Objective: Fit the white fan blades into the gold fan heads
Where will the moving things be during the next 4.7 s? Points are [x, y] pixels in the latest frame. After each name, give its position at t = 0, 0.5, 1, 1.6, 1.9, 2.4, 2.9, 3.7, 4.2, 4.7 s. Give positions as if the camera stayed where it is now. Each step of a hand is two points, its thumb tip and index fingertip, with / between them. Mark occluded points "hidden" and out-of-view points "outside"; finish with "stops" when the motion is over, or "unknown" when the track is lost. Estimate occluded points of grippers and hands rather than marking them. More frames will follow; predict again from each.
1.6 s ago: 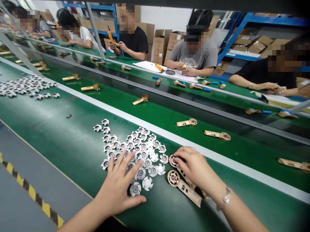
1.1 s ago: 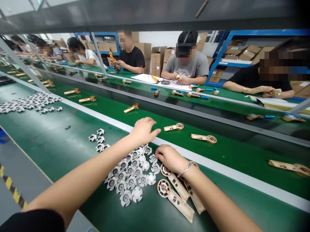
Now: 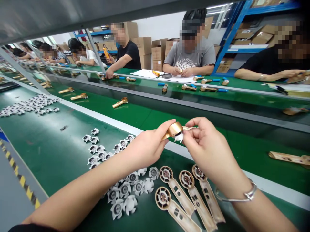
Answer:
gold fan housing: [172, 130] [168, 129] [140, 126] hidden hidden [123, 112] [75, 110] stops
gold fan housing: [189, 128] [189, 128] [189, 128] [189, 128] [189, 128] [189, 128] [158, 118] [151, 132] [155, 133] [145, 137]
white fan blade: [179, 137] [180, 138] [175, 138] [178, 185] [174, 178] hidden hidden hidden hidden hidden
white fan blade: hidden hidden hidden hidden hidden [144, 154] [144, 154] [167, 138] [169, 139] [163, 144]
left hand: [166, 141]/[173, 122] [165, 142]/[173, 126] [174, 144]/[167, 132] [173, 196]/[180, 155] [172, 193]/[171, 151] [137, 117]/[137, 110] [161, 121]/[159, 117] [161, 138]/[167, 119] [170, 149]/[169, 122] [162, 147]/[166, 129]
right hand: [184, 133]/[186, 130] [180, 131]/[188, 125] [184, 132]/[183, 126] [178, 182]/[169, 139] [172, 176]/[166, 144] [158, 150]/[152, 148] [151, 150]/[147, 153] [172, 133]/[174, 135] [172, 136]/[178, 128] [167, 136]/[173, 131]

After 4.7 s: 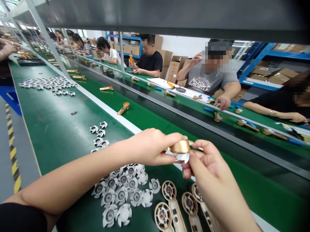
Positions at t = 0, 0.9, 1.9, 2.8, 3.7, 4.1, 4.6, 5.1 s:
gold fan housing: [180, 147] [183, 150] [125, 116] stops
gold fan housing: hidden hidden [179, 135] [191, 143] [158, 125] [122, 112] stops
gold fan housing: [164, 217] [164, 217] [164, 217] [164, 217] [164, 217] outside [162, 207] [152, 171]
white fan blade: [155, 186] [155, 186] [154, 186] [193, 153] hidden hidden hidden hidden
white fan blade: [147, 198] [147, 198] [147, 198] [147, 198] [147, 198] [156, 181] [167, 171] [171, 169]
left hand: [177, 160]/[183, 142] [186, 177]/[190, 166] [176, 135]/[175, 124] [179, 151]/[185, 138] [159, 128]/[156, 118] [176, 230]/[161, 218] outside [151, 180]/[155, 158]
right hand: [186, 150]/[192, 146] [181, 160]/[180, 140] [162, 177]/[158, 184] [198, 148]/[201, 147] [159, 193]/[151, 198] [164, 178]/[162, 185] [175, 172]/[175, 175] [179, 168]/[176, 168]

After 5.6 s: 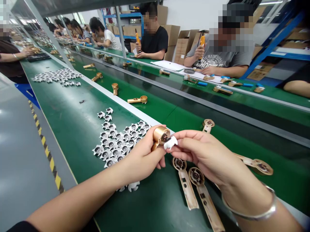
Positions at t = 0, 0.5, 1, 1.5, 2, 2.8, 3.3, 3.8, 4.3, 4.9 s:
gold fan housing: [160, 137] [136, 130] [138, 136] [150, 98] [110, 84] stops
gold fan housing: [208, 126] [208, 126] [208, 126] [208, 126] [180, 104] [124, 101] [123, 102] [126, 108] [141, 118] [121, 92]
white fan blade: [170, 143] [163, 142] [167, 146] hidden hidden hidden hidden hidden hidden hidden
white fan blade: hidden hidden hidden [148, 155] [152, 151] [154, 148] [167, 128] [165, 128] [169, 132] hidden
left hand: [164, 147]/[166, 131] [156, 146]/[161, 124] [154, 151]/[164, 128] [152, 107]/[153, 94] [183, 114]/[176, 112] [147, 124]/[142, 125] [153, 129]/[155, 121] [155, 136]/[160, 121] [156, 143]/[160, 124] [151, 104]/[150, 92]
right hand: [172, 141]/[170, 141] [160, 151]/[164, 139] [163, 151]/[170, 141] [157, 152]/[153, 152] [160, 151]/[156, 156] [156, 150]/[156, 141] [163, 135]/[168, 125] [164, 136]/[169, 124] [166, 138]/[174, 119] [167, 140]/[166, 135]

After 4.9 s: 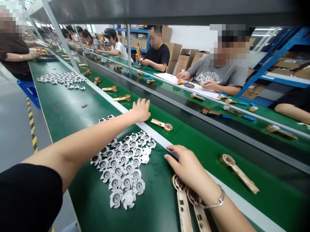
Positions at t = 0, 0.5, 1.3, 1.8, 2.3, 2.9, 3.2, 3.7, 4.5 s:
gold fan housing: [131, 108] [122, 95] stops
gold fan housing: [162, 125] [165, 126] [157, 113] [160, 120] [163, 124] [153, 114] [144, 117] stops
gold fan housing: [238, 172] [238, 172] [238, 172] [238, 172] [238, 172] [238, 172] [238, 172] [181, 121] [150, 116]
white fan blade: hidden hidden hidden hidden hidden [145, 159] [145, 159] [153, 155] [172, 133]
left hand: [153, 115]/[153, 104] [165, 131]/[165, 123] [164, 136]/[169, 120] [163, 137]/[172, 123] [161, 141]/[176, 128] [152, 121]/[154, 110] [169, 124]/[162, 116] [180, 125]/[175, 124] [157, 136]/[164, 118]
right hand: [168, 153]/[166, 148] [162, 146]/[158, 147] [178, 134]/[177, 135] [180, 133]/[181, 134] [182, 134]/[187, 130] [153, 159]/[150, 161] [150, 159]/[149, 165] [162, 159]/[161, 161] [183, 138]/[182, 145]

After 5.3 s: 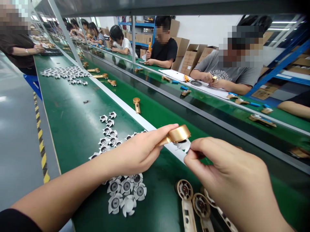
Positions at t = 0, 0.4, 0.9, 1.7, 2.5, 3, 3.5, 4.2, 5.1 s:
gold fan housing: [177, 135] [174, 138] [159, 119] [113, 82] stops
gold fan housing: [295, 186] [295, 186] [295, 186] [204, 130] [160, 130] [170, 135] [170, 139] [160, 128] [161, 135]
white fan blade: [183, 145] [181, 147] [163, 120] hidden hidden hidden hidden hidden hidden
white fan blade: hidden hidden [148, 154] [151, 159] [183, 147] [178, 146] [178, 146] [171, 138] [176, 141]
left hand: [161, 147]/[177, 126] [159, 148]/[172, 136] [164, 132]/[156, 126] [201, 138]/[195, 124] [165, 119]/[167, 121] [169, 142]/[175, 146] [168, 150]/[178, 131] [163, 138]/[168, 144] [164, 150]/[173, 144]
right hand: [195, 152]/[193, 159] [187, 150]/[190, 156] [171, 147]/[169, 139] [158, 161]/[156, 164] [189, 153]/[190, 155] [185, 150]/[187, 157] [180, 149]/[182, 152] [168, 140]/[173, 134] [169, 146]/[177, 137]

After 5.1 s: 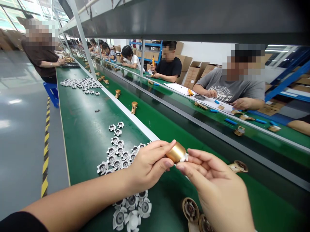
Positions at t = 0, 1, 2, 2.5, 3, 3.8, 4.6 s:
gold fan housing: [176, 153] [189, 133] [175, 125] stops
gold fan housing: [237, 168] [237, 168] [213, 142] [242, 141] [194, 154] [189, 153] [181, 150]
white fan blade: hidden hidden hidden [170, 172] [192, 159] stops
left hand: [173, 164]/[181, 159] [181, 137]/[179, 131] [206, 147]/[199, 142] [186, 143]/[183, 139] [177, 159]/[183, 148] [177, 159]/[186, 147] [176, 160]/[185, 144]
right hand: [178, 161]/[185, 152] [178, 157]/[177, 156] unknown

